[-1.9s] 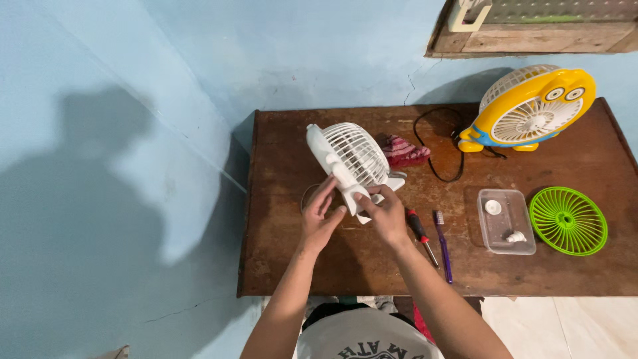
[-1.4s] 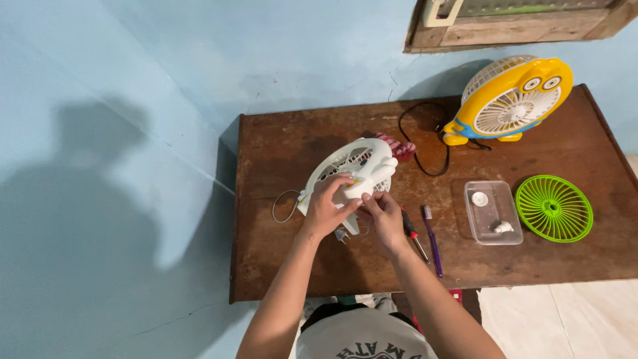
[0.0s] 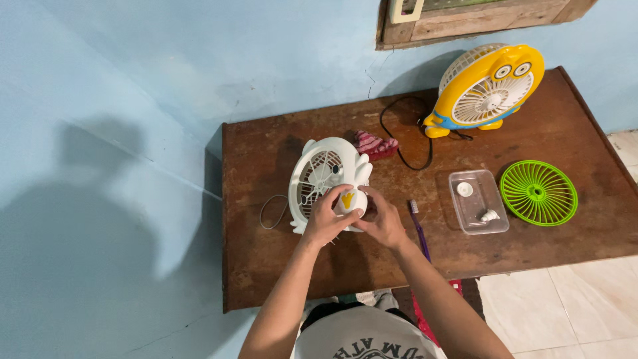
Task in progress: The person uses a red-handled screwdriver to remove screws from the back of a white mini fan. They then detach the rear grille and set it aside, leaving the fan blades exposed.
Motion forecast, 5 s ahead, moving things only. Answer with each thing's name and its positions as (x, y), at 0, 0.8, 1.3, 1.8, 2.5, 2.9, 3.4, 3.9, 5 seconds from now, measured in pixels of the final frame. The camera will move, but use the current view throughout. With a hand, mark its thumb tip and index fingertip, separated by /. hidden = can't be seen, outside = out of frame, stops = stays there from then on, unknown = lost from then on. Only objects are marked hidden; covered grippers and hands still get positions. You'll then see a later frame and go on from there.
white mini fan body with blades: (334, 185) (327, 187) (324, 193) (321, 197) (338, 187) (326, 200) (314, 203) (324, 207) (315, 208)
white fan cover with cartoon face: (323, 185) (318, 186) (309, 193) (304, 196) (315, 188) (306, 202) (296, 206) (308, 206) (288, 213)
left hand: (360, 212)/(352, 189) (354, 219)/(347, 196) (328, 233)/(319, 207) (328, 204)/(310, 189) (333, 249)/(321, 203) (319, 264)/(314, 223) (280, 203)/(289, 197) (314, 200)/(289, 173) (295, 212)/(290, 188)
right hand: (356, 221)/(363, 188) (349, 224)/(359, 194) (340, 211)/(349, 173) (341, 209)/(348, 183) (349, 218)/(358, 193) (340, 178)/(342, 175) (318, 185)/(327, 178) (330, 178)/(329, 181) (323, 190)/(325, 189)

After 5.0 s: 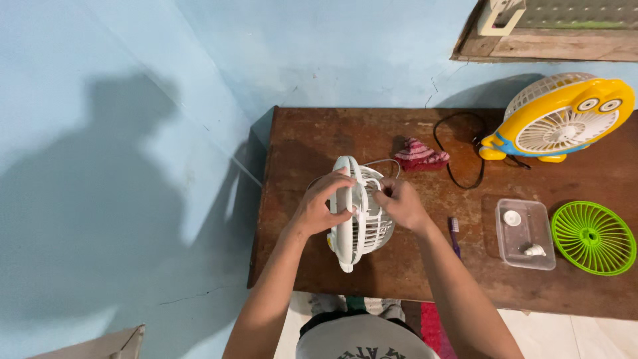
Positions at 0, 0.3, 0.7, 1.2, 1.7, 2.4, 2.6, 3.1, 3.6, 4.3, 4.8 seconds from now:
white mini fan body with blades: (368, 211) (366, 212) (370, 205) (382, 194) (391, 190) (389, 191) (385, 192) (388, 190) (384, 199) (381, 200) (391, 202)
white fan cover with cartoon face: (343, 211) (338, 213) (341, 207) (356, 193) (362, 189) (351, 197) (354, 196) (354, 198) (382, 201) (391, 202) (392, 202)
left hand: (350, 211)/(351, 186) (346, 206)/(344, 180) (352, 222)/(338, 174) (371, 228)/(348, 187) (380, 229)/(359, 197) (362, 242)/(346, 210) (370, 245)/(350, 212) (375, 245)/(358, 214) (404, 244)/(403, 211) (398, 251)/(399, 239) (364, 239)/(365, 228)
right hand: (377, 195)/(378, 195) (373, 191)/(375, 191) (381, 185)/(383, 186) (391, 179)/(392, 174) (381, 238)/(399, 208) (392, 240)/(405, 204) (383, 245)/(404, 210) (405, 230)/(427, 201) (416, 231)/(413, 214) (444, 228)/(430, 218) (431, 220)/(435, 220)

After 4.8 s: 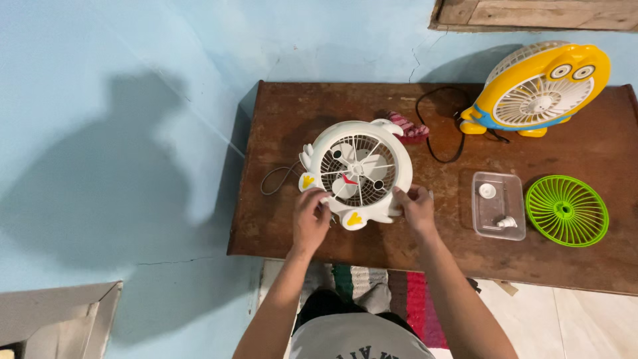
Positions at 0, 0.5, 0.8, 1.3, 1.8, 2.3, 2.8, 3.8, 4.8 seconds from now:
white fan cover with cartoon face: (358, 170) (349, 173) (350, 172) (340, 173) (335, 165) (334, 165) (341, 169) (361, 170) (382, 203)
left hand: (326, 205)/(327, 194) (312, 207)/(300, 183) (303, 207)/(303, 195) (301, 194)/(305, 187) (303, 204)/(307, 196) (304, 204)/(307, 195) (303, 201)/(305, 196) (308, 202)/(310, 198) (313, 207)/(321, 206)
right hand: (398, 188)/(404, 189) (351, 204)/(371, 182) (305, 215)/(319, 179) (301, 215)/(311, 180) (309, 225)/(306, 189) (310, 222)/(300, 195) (310, 224)/(308, 191) (314, 214)/(323, 187) (328, 232)/(350, 203)

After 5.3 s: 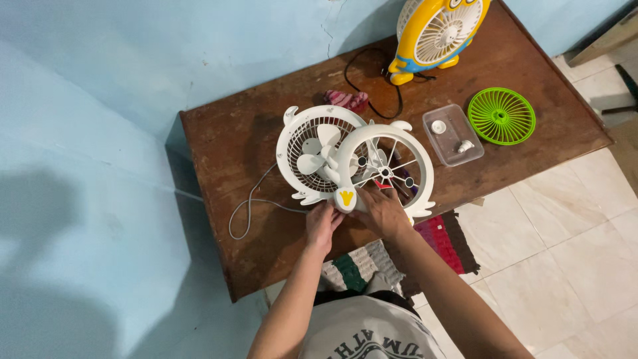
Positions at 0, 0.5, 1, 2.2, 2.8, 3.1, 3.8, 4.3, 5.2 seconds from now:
white fan cover with cartoon face: (385, 173) (392, 171) (391, 167) (399, 143) (465, 136) (487, 116) (535, 87) (538, 49) (494, 38)
left hand: (331, 201)/(336, 199) (336, 198)/(340, 194) (334, 200)/(340, 197) (310, 204)/(308, 206) (423, 186)/(418, 178) (458, 159)/(443, 142) (509, 114)/(496, 103) (515, 71)/(501, 63) (501, 70)/(483, 63)
right hand: (352, 216)/(358, 187) (358, 209)/(363, 183) (359, 213)/(361, 185) (379, 200)/(374, 167) (527, 176)/(515, 145) (545, 163)/(530, 146) (597, 119)/(578, 118) (595, 70)/(581, 71) (577, 51)/(573, 49)

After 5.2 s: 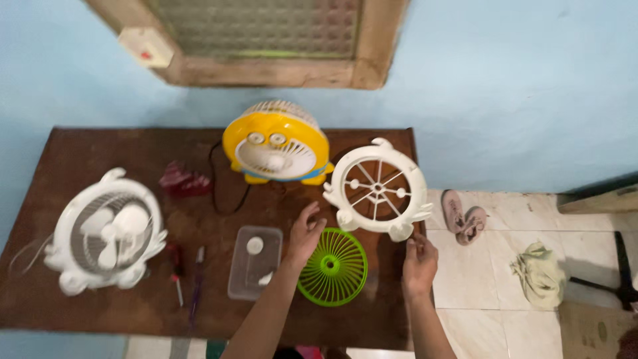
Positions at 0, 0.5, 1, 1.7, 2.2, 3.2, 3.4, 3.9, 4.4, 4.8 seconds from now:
white mini fan body with blades: (109, 231) (109, 231) (109, 231) (109, 231) (100, 205) (92, 213) (86, 215) (77, 217) stops
red and black screwdriver: (176, 274) (176, 274) (146, 251) (172, 248) (145, 272) (90, 290) (105, 298) (84, 304) (50, 309) (14, 299)
left hand: (324, 220)/(315, 202) (216, 275)/(220, 267) (118, 300)/(123, 293) (58, 267)/(70, 258) (64, 256)/(78, 247) (66, 261)/(77, 256) (67, 263)/(76, 260) (70, 268)/(81, 261) (58, 260)/(83, 257) (48, 251)/(91, 254)
right hand: (411, 240)/(418, 235) (260, 262)/(262, 256) (140, 262)/(148, 250) (169, 259)/(181, 242) (144, 273)/(148, 271) (126, 291)/(126, 289) (139, 298)/(139, 296) (117, 311)/(119, 303) (93, 311)/(99, 306) (67, 302)/(77, 296)

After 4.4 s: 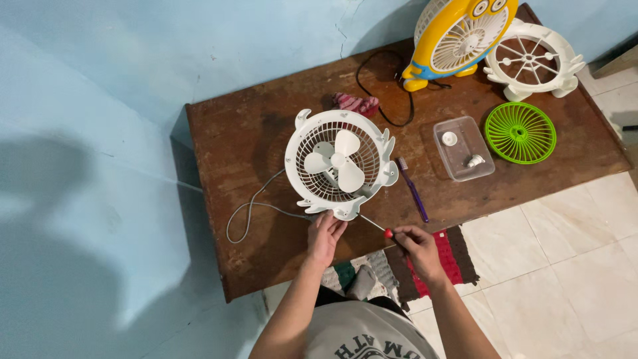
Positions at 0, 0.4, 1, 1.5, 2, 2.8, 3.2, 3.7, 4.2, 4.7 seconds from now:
white mini fan body with blades: (338, 161) (334, 162) (329, 156) stops
red and black screwdriver: (388, 233) (367, 229) (286, 207) (225, 215) (229, 223) (215, 210) stops
left hand: (329, 212)/(336, 208) (303, 214)/(333, 207) (260, 215)/(268, 203) (225, 206)/(229, 199) (215, 202)/(221, 190) (197, 179)/(219, 167) (241, 179)/(259, 171) (265, 163)/(279, 161) (279, 166)/(285, 160) (280, 170)/(285, 164)
right hand: (399, 234)/(394, 232) (379, 232)/(377, 228) (306, 213)/(306, 201) (249, 224)/(254, 209) (250, 205)/(254, 198) (242, 196)/(241, 189) (247, 194)/(245, 186) (281, 161)/(281, 156) (285, 161)/(289, 161) (283, 172)/(286, 171)

